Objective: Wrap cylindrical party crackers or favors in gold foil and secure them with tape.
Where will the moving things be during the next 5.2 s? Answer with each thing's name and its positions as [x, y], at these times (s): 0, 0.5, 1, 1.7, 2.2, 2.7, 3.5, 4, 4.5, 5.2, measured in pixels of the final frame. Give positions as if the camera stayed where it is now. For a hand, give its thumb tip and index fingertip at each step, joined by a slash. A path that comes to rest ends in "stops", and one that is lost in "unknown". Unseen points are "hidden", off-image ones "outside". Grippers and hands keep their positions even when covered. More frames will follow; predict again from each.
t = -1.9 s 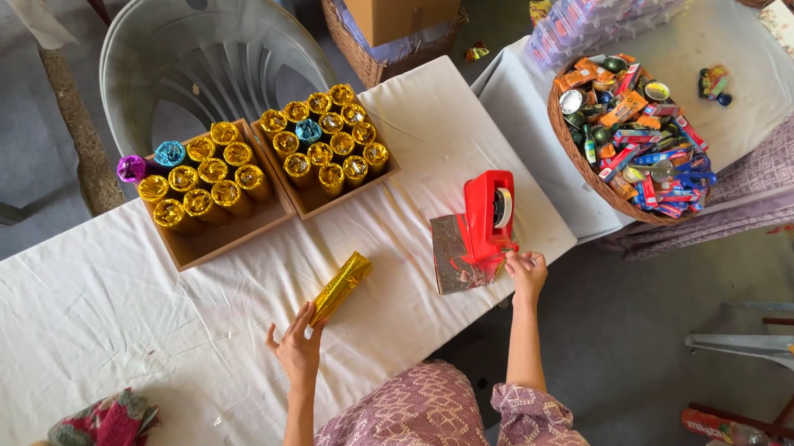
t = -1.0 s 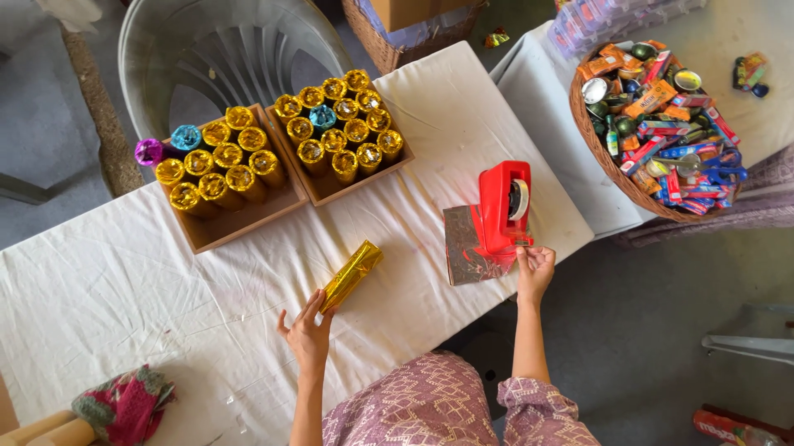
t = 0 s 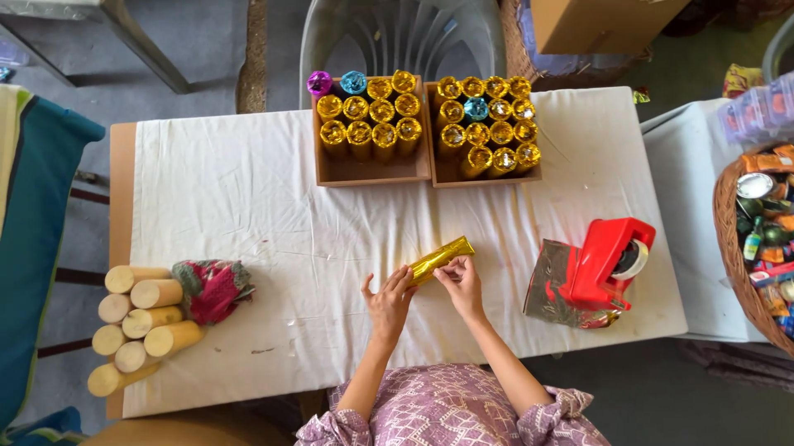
gold foil-wrapped cylinder: [439, 259] [438, 257] [438, 259] [437, 258] [436, 256] [437, 257] [429, 257] [436, 266] [426, 271] [447, 264]
left hand: [414, 285]/[410, 271] [414, 286]/[410, 270] [414, 286]/[410, 269] [414, 282]/[408, 266] [414, 281]/[407, 264] [413, 281]/[407, 264] [411, 288]/[406, 274] [394, 283]/[394, 274] [404, 269]/[404, 256] [436, 295]/[407, 261]
right hand: [437, 269]/[450, 266] [431, 264]/[446, 264] [429, 264]/[444, 264] [428, 263]/[444, 269] [443, 277]/[456, 277] [416, 296]/[427, 255] [417, 283]/[429, 255] [418, 279]/[434, 259] [433, 287]/[450, 256] [462, 271]/[447, 249]

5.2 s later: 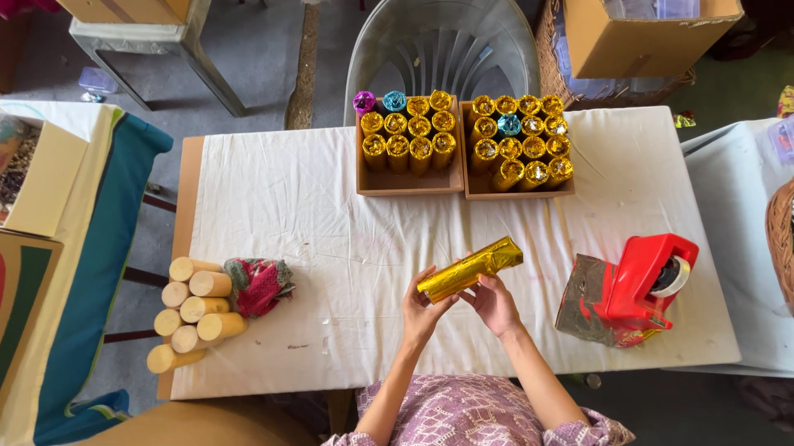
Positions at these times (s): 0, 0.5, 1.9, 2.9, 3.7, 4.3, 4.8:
gold foil-wrapped cylinder: [469, 270] [468, 275] [467, 272] [450, 282] [450, 275] [442, 282] [439, 282]
left hand: [457, 299]/[430, 265] [460, 295]/[437, 265] [441, 293]/[444, 283] [453, 288]/[444, 275] [467, 283]/[460, 280] [425, 283]/[426, 280] [436, 289]/[431, 277]
right hand: [483, 276]/[470, 256] [489, 269]/[487, 255] [469, 280]/[464, 258] [443, 300]/[445, 269] [440, 295]/[445, 270] [451, 292]/[453, 276] [445, 287]/[448, 281]

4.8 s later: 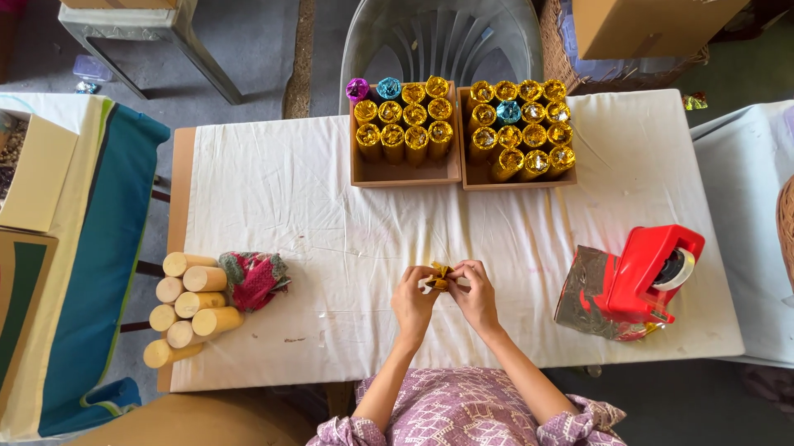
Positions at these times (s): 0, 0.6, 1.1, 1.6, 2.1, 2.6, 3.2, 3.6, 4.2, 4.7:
right hand: [447, 281]/[450, 275] [450, 279]/[452, 275] [448, 281]/[453, 276] [451, 284]/[458, 275] [450, 281]/[459, 270] [448, 295]/[448, 280] [447, 292]/[450, 283] [447, 288]/[444, 270] [449, 293]/[454, 278] [454, 296]/[455, 287]

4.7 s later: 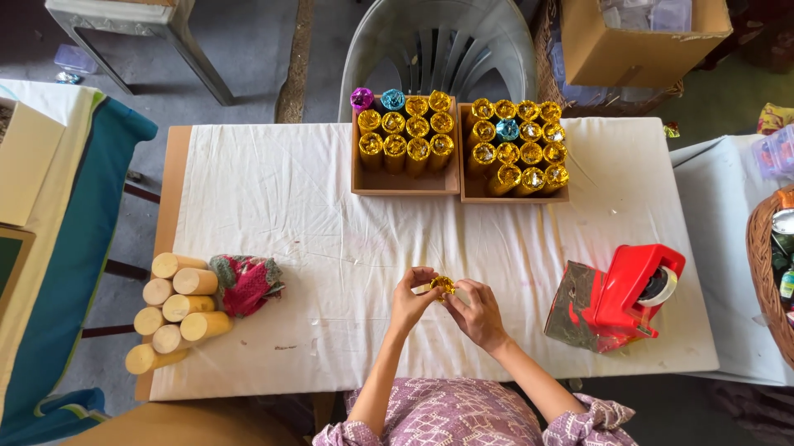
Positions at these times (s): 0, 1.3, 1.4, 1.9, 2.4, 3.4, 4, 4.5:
gold foil-wrapped cylinder: [442, 287] [438, 285] [440, 285] [440, 278] [445, 283] [481, 183] [483, 181] [479, 176]
left hand: [438, 288]/[431, 271] [436, 288]/[427, 273] [434, 289]/[426, 272] [436, 290]/[429, 277] [444, 297]/[435, 265] [367, 309]/[357, 297] [366, 311]/[358, 300] [360, 308]/[353, 299]
right hand: [446, 304]/[448, 295] [446, 288]/[454, 274] [445, 288]/[454, 269] [441, 284]/[438, 269] [443, 286]/[451, 271] [483, 194]/[492, 189] [470, 194]/[482, 184] [466, 223]/[492, 201]

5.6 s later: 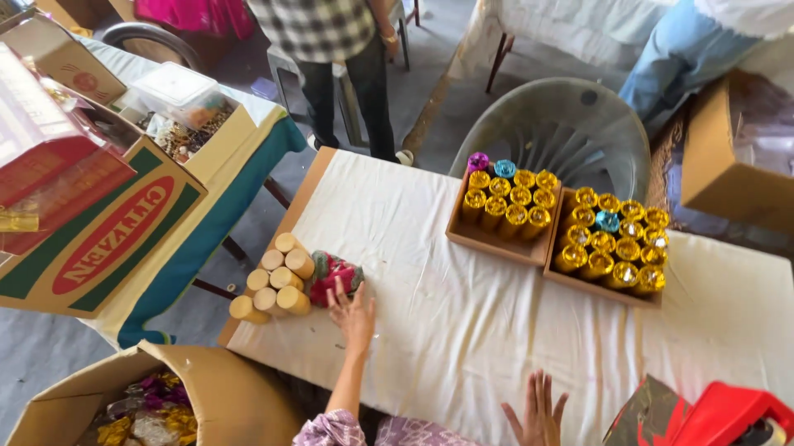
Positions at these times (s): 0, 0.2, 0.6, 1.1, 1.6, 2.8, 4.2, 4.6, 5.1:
red and grey cloth: [334, 279] [333, 280] [468, 331] [537, 353] [538, 351] [544, 351] [477, 326] stops
plain tan cylinder: [293, 300] [293, 300] [293, 300] [293, 300] [310, 295] [490, 342] [484, 362] stops
plain tan cylinder: [267, 300] [267, 300] [267, 300] hidden hidden hidden hidden [302, 394] [291, 292]
left hand: [373, 301]/[361, 282] [363, 304]/[353, 283] [463, 366]/[464, 355] [309, 313]/[296, 301] [313, 305]/[296, 291] [487, 362]/[483, 320] [309, 378]/[327, 366] [297, 408]/[298, 420] [292, 297]/[286, 298]
right hand: [504, 402]/[534, 371] [504, 395]/[530, 366] [512, 365]/[506, 345] [527, 380]/[552, 359] [521, 373]/[545, 359] [543, 355]/[549, 357] [484, 348]/[491, 338] stops

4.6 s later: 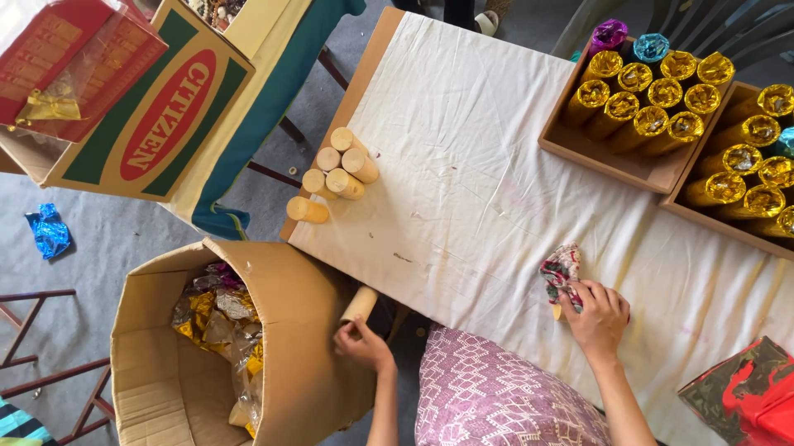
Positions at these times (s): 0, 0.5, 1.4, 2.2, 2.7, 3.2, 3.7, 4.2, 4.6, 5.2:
red and grey cloth: [562, 274] [563, 279] [583, 312] [590, 301] [641, 319] [586, 328] [603, 311] [593, 314] [577, 309] [579, 306]
plain tan cylinder: [560, 310] [563, 312] [619, 327] [606, 331] [599, 333] [549, 306] [570, 306] hidden hidden hidden
plain tan cylinder: [359, 307] [343, 217] [359, 214] stops
left hand: [355, 316]/[355, 326] [347, 217]/[339, 219] [565, 338]/[566, 312] [574, 331]/[575, 301] [572, 334]/[581, 309] [570, 335]/[579, 296] [560, 326]/[563, 293] [563, 329]/[561, 279] stops
right hand: [562, 293]/[572, 284] [565, 294]/[576, 286] [578, 328]/[594, 314] [599, 313]/[604, 315] [665, 318]/[662, 320] [568, 323]/[589, 302] [592, 314]/[607, 298] [565, 315]/[579, 300] [566, 307]/[578, 307] [573, 307]/[584, 309]

